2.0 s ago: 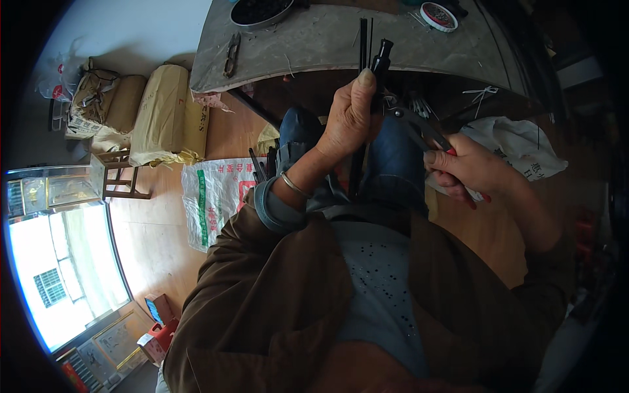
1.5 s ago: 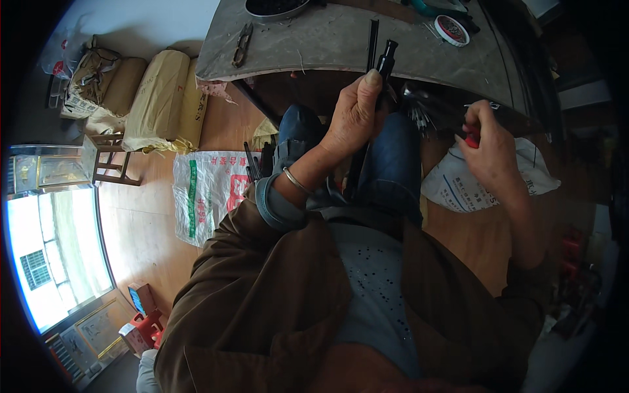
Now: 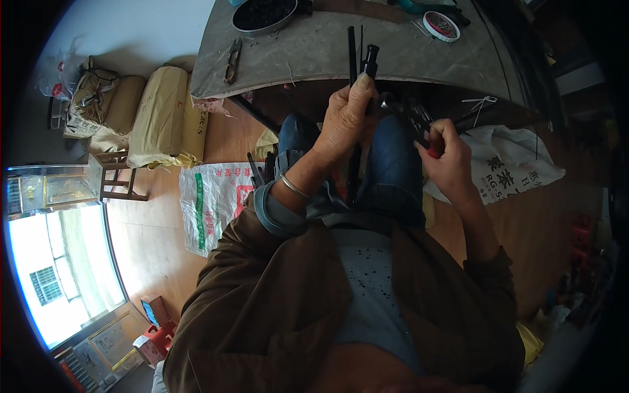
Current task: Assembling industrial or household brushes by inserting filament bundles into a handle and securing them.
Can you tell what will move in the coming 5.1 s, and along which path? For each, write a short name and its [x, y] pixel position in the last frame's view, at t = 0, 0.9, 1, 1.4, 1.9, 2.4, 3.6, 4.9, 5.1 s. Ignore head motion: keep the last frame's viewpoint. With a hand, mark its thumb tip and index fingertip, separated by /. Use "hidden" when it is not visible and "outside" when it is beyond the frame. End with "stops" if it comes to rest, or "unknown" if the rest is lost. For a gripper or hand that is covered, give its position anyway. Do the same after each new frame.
red-handled end-cutting pliers: [421, 133] [402, 146] [398, 148] [408, 137] [416, 138] [420, 145] [402, 177] [419, 166] [417, 144]
bundle of black rods with central shaft: [360, 116] [364, 119] [364, 119] [360, 120] [361, 121] [361, 122] [370, 127] [377, 123] [362, 109]
left hand: [370, 78]/[379, 108] [386, 85]/[385, 91] [387, 86]/[386, 97] [373, 76]/[380, 93] [362, 75]/[383, 103] [364, 75]/[380, 107] [373, 80]/[395, 106] [377, 70]/[404, 123] [356, 55]/[382, 87]
right hand: [419, 145]/[432, 137] [403, 157]/[419, 151] [395, 158]/[412, 152] [403, 156]/[419, 135] [423, 159]/[421, 141] [431, 165]/[426, 148] [400, 190]/[390, 206] [414, 171]/[419, 201] [411, 155]/[409, 174]

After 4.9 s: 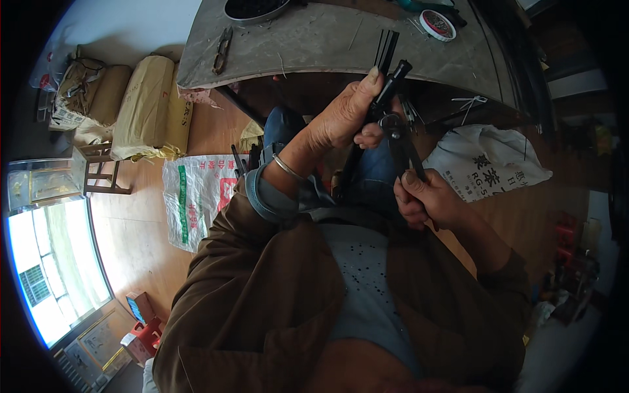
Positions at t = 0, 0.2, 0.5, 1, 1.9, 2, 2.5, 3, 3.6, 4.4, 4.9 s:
red-handled end-cutting pliers: [410, 165] [408, 142] [448, 32] [443, 15] [395, 79] [391, 81] [389, 85] [386, 88] [388, 88] [408, 99] [400, 158]
bundle of black rods with central shaft: [370, 120] [354, 105] [342, 100] [342, 92] [342, 112] [341, 114] [338, 114] [337, 116] [339, 112] [335, 111] [347, 114]
left hand: [373, 67]/[397, 121] [351, 50]/[375, 84] [335, 50]/[359, 75] [334, 50]/[359, 76] [332, 70]/[360, 78] [329, 70]/[359, 78] [328, 67]/[357, 81] [324, 69]/[355, 81] [325, 66]/[359, 82] [318, 58]/[358, 90] [341, 60]/[372, 105]
right hand: [405, 169]/[408, 200] [402, 153]/[399, 172] [446, 36]/[454, 37] [442, 20]/[447, 20] [369, 76]/[361, 95] [366, 77]/[359, 93] [365, 79]/[351, 85] [357, 83]/[352, 87] [360, 82]/[354, 90] [387, 87]/[379, 75] [389, 167]/[376, 170]

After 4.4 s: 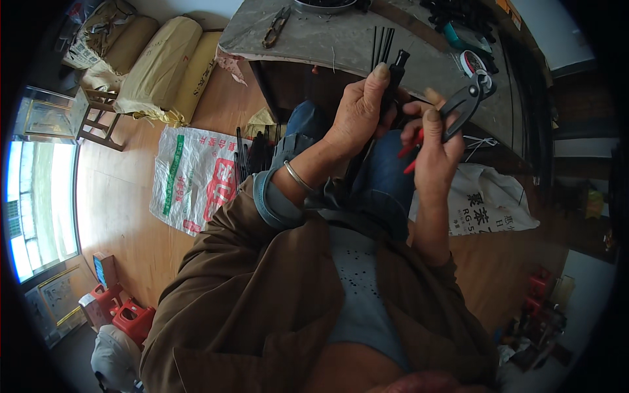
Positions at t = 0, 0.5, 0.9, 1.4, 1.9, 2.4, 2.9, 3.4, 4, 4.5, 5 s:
red-handled end-cutting pliers: [445, 124] [425, 174] [430, 176] [422, 171] [418, 171] [418, 175] [418, 175] [441, 180] [456, 180] [453, 166] [444, 163]
bundle of black rods with central shaft: [379, 116] [390, 122] [394, 124] [386, 118] [387, 120] [389, 120] [389, 121] [399, 130] [402, 132] [394, 124] [394, 123]
left hand: [382, 63]/[402, 104] [401, 72]/[411, 120] [408, 74]/[416, 120] [396, 68]/[408, 112] [398, 68]/[411, 117] [400, 70]/[413, 121] [398, 71]/[410, 116] [412, 83]/[418, 126] [417, 88]/[421, 128] [410, 76]/[413, 116] [412, 76]/[416, 114]
right hand: [432, 108]/[424, 95] [415, 180]/[399, 180] [424, 177]/[404, 178] [417, 164]/[395, 168] [414, 171]/[390, 168] [418, 172]/[390, 164] [419, 170]/[388, 163] [435, 181]/[412, 176] [443, 180]/[432, 188] [443, 168]/[432, 167] [430, 164]/[425, 167]

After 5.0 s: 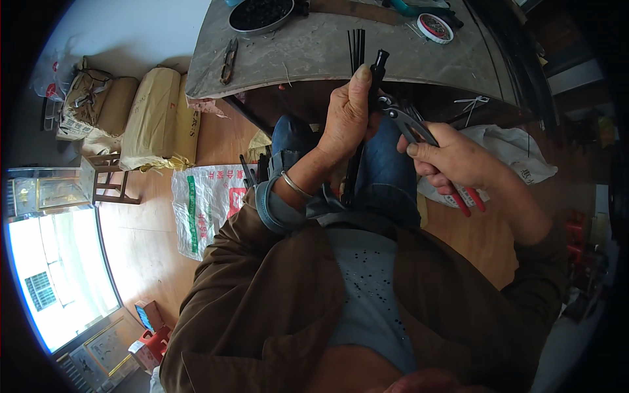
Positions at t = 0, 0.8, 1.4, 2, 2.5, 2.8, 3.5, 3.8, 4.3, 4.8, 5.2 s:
red-handled end-cutting pliers: [425, 142] [409, 47] [402, 50] stops
bundle of black rods with central shaft: [362, 118] [347, 55] [431, 134] [337, 142] [345, 146] [354, 140] [338, 121] [334, 121] [334, 125] [345, 132] [348, 133]
small black plastic cap: hidden hidden hidden hidden hidden hidden hidden hidden [329, 69] [341, 73] [344, 74]
left hand: [362, 66]/[383, 101] [371, 35]/[359, 41] [402, 142]/[406, 156] [348, 97]/[354, 87] [360, 102]/[350, 123] [356, 73]/[362, 87] [264, 8]/[254, 3] [258, 11]/[250, 6] [324, 61]/[342, 62] [325, 63]/[347, 65] [334, 61]/[350, 63]
right hand: [410, 148]/[407, 152] [386, 51]/[398, 35] [456, 119]/[446, 125] [344, 123]/[347, 114] [360, 130]/[358, 125] [354, 109]/[358, 111] [341, 96]/[340, 94] [340, 95]/[339, 94] [336, 100]/[330, 99] [344, 106]/[340, 105] [345, 104]/[344, 110]

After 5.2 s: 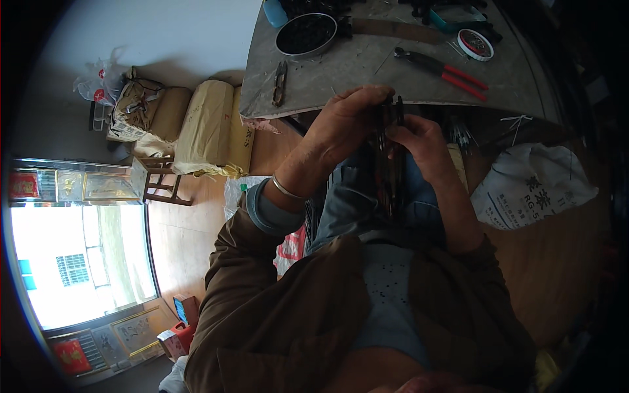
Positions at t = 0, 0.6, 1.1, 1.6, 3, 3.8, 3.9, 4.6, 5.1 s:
bundle of black rods with central shaft: [390, 157] [395, 159] [400, 162] [403, 173] [403, 171] [406, 182] [405, 184] [389, 179] [385, 177]
small black plastic cap: [384, 100] [390, 96] [401, 101] [408, 123] [398, 116] [409, 125] [409, 128] [376, 126] hidden
left hand: [374, 88]/[390, 88] [393, 105]/[399, 88] [403, 107]/[406, 92] [400, 119]/[414, 104] [408, 129]/[407, 115] [427, 146]/[423, 131] [428, 152]/[424, 138] [360, 103]/[392, 132] [356, 99]/[389, 132]
right hand: [387, 128]/[387, 134] [401, 122]/[396, 126] [401, 123]/[399, 130] [400, 142]/[399, 142] [409, 136]/[405, 141] [409, 151]/[404, 145] [410, 152]/[403, 144] [392, 138]/[405, 114] [403, 123]/[400, 146]

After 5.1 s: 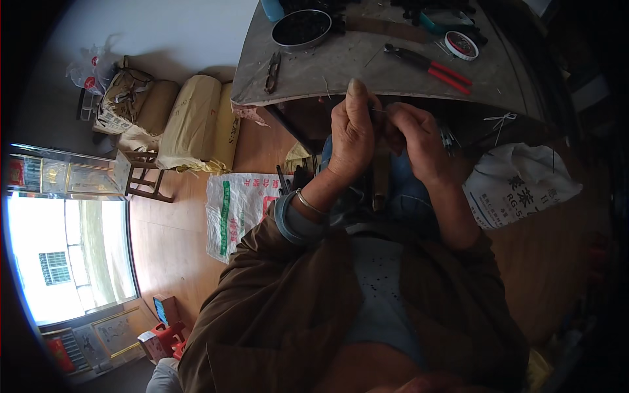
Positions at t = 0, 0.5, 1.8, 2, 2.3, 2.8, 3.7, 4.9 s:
red-handled end-cutting pliers: [429, 66] [421, 62] [415, 131] [413, 156] [405, 156] [411, 154] [417, 162] [464, 34]
bundle of black rods with central shaft: [374, 157] [367, 152] [365, 150] [366, 150] [361, 151] [362, 156] [363, 160] [368, 137]
left hand: [348, 81]/[378, 115] [349, 80]/[377, 110] [347, 74]/[376, 104] [350, 78]/[378, 110] [344, 76]/[375, 108] [347, 80]/[379, 111] [360, 88]/[385, 123] [345, 79]/[370, 112]
right hand: [391, 107]/[388, 128] [423, 66]/[433, 63] [420, 149]/[419, 136] [419, 180]/[414, 173] [421, 170]/[415, 159] [416, 167]/[418, 170] [412, 168]/[415, 186] [462, 40]/[467, 41]

